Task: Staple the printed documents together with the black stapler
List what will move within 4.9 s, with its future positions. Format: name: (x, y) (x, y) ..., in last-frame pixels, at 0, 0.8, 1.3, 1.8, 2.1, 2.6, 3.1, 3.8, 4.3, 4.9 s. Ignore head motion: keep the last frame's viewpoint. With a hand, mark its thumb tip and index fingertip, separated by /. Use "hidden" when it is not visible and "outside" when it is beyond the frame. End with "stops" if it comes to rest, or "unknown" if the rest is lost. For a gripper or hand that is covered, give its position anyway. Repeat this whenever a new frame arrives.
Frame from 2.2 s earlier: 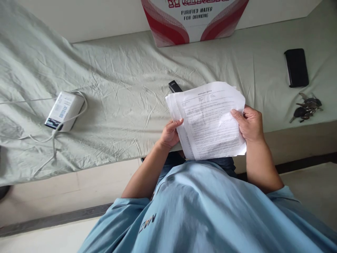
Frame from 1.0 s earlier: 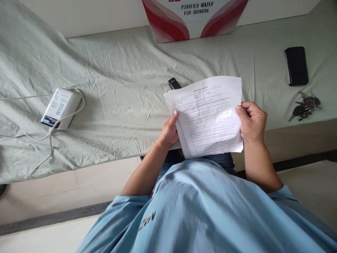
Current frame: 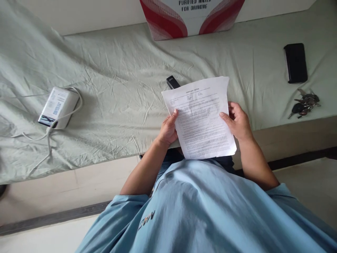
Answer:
stack of printed white documents: (201, 118) (220, 100) (220, 113) (220, 125) (222, 124) (226, 116) (223, 118) (224, 118) (204, 120) (209, 119)
black stapler: (173, 83) (173, 83) (173, 83) (173, 83) (173, 83) (173, 83) (179, 89) (172, 79) stops
left hand: (177, 108)/(182, 112) (169, 117)/(165, 106) (180, 120)/(176, 111) (185, 112)/(182, 109) (183, 110)/(178, 105) (170, 105)/(174, 90) (174, 107)/(186, 95) (177, 105)/(178, 106) (193, 127)/(189, 123) (183, 121)/(187, 119)
right hand: (219, 114)/(224, 104) (233, 129)/(236, 118) (230, 128)/(232, 121) (230, 148)/(227, 139) (229, 147)/(228, 138) (229, 142)/(229, 133) (223, 143)/(223, 136) (224, 146)/(223, 139) (242, 138)/(234, 132) (227, 115)/(225, 109)

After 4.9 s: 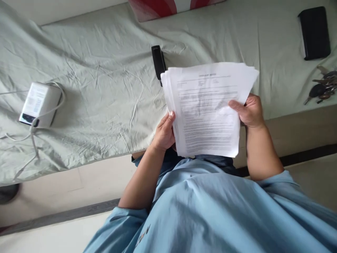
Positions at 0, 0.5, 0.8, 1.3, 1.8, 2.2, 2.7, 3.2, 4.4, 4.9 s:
stack of printed white documents: (206, 109) (212, 104) (220, 98) (225, 100) (222, 102) (211, 110) (207, 112) (206, 112) (202, 115) (202, 116)
left hand: (174, 111)/(181, 110) (175, 112)/(178, 108) (176, 113)/(180, 107) (172, 110)/(177, 104) (171, 110)/(178, 108) (171, 109)/(178, 107) (177, 114)/(180, 108) (176, 114)/(180, 108) (172, 111)/(179, 110) (176, 114)/(181, 111)
right hand: (227, 102)/(226, 96) (242, 92)/(238, 81) (251, 87)/(246, 72) (259, 80)/(255, 79) (253, 91)/(252, 85) (235, 94)/(233, 92) (233, 97)/(232, 99) (232, 97)/(229, 94) (232, 89)/(234, 102) (230, 87)/(232, 101)

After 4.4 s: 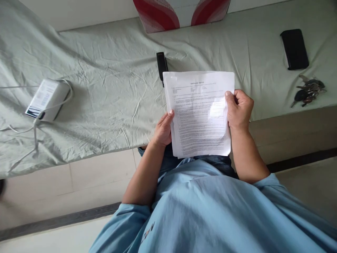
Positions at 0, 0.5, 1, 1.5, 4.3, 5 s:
stack of printed white documents: (200, 114) (199, 114) (198, 113) (190, 90) (225, 105) (222, 108)
left hand: (172, 109)/(179, 109) (176, 111)/(181, 110) (176, 111)/(179, 111) (168, 106)/(169, 103) (162, 72)/(165, 85) (177, 101)/(181, 99)
right hand: (226, 90)/(228, 103) (225, 88)/(227, 102) (222, 89)/(224, 98) (240, 139)/(228, 143) (230, 133)/(233, 125) (227, 136)/(231, 129)

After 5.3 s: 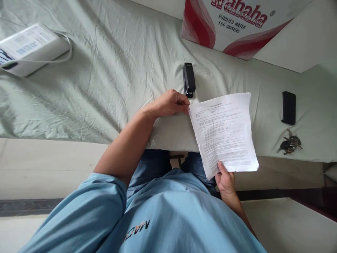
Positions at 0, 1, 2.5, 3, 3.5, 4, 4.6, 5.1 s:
stack of printed white documents: (225, 135) (224, 135) (234, 119) (217, 134) (222, 127) (219, 130) (222, 128) (218, 127)
left hand: (187, 109)/(187, 113) (193, 108)/(191, 110) (197, 109)/(180, 109) (190, 102)/(190, 102) (182, 83)/(186, 71) (181, 89)/(193, 81) (181, 91)/(194, 85) (183, 94)/(195, 90)
right hand: (219, 161)/(222, 153) (216, 161)/(223, 151) (227, 155)/(232, 146) (213, 166)/(213, 153) (213, 156)/(216, 146) (212, 157)/(215, 150) (213, 156)/(216, 149) (211, 154)/(212, 148)

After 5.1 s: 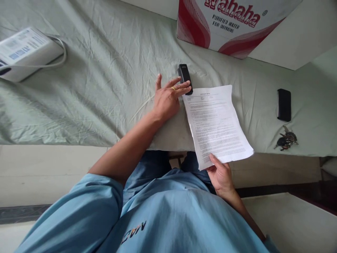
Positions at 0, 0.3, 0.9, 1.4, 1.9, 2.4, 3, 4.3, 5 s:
stack of printed white documents: (216, 126) (217, 127) (205, 140) (196, 150) (199, 148) (213, 143) (199, 148) (196, 149) (194, 149)
left hand: (180, 95)/(193, 90) (185, 96)/(193, 86) (184, 151)/(188, 160) (186, 161)/(183, 152) (175, 154)/(179, 156) (175, 152)/(180, 154) (173, 152)/(180, 154) (172, 151)/(181, 150) (179, 153)/(179, 154)
right hand: (210, 154)/(211, 147) (208, 159)/(208, 154) (200, 171)/(199, 167) (230, 164)/(222, 158) (217, 159)/(215, 155) (236, 156)/(234, 151) (219, 160)/(216, 156) (219, 159)/(219, 160) (216, 158)/(216, 158)

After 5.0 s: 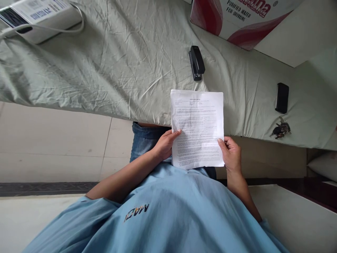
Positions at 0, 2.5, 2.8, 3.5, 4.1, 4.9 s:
stack of printed white documents: (198, 129) (225, 121) (243, 97) (229, 106) (229, 102) (225, 105)
left hand: (185, 130)/(183, 133) (192, 102)/(198, 101) (199, 96)/(196, 96) (190, 78)/(194, 79) (185, 76)/(196, 65) (192, 85)/(203, 75)

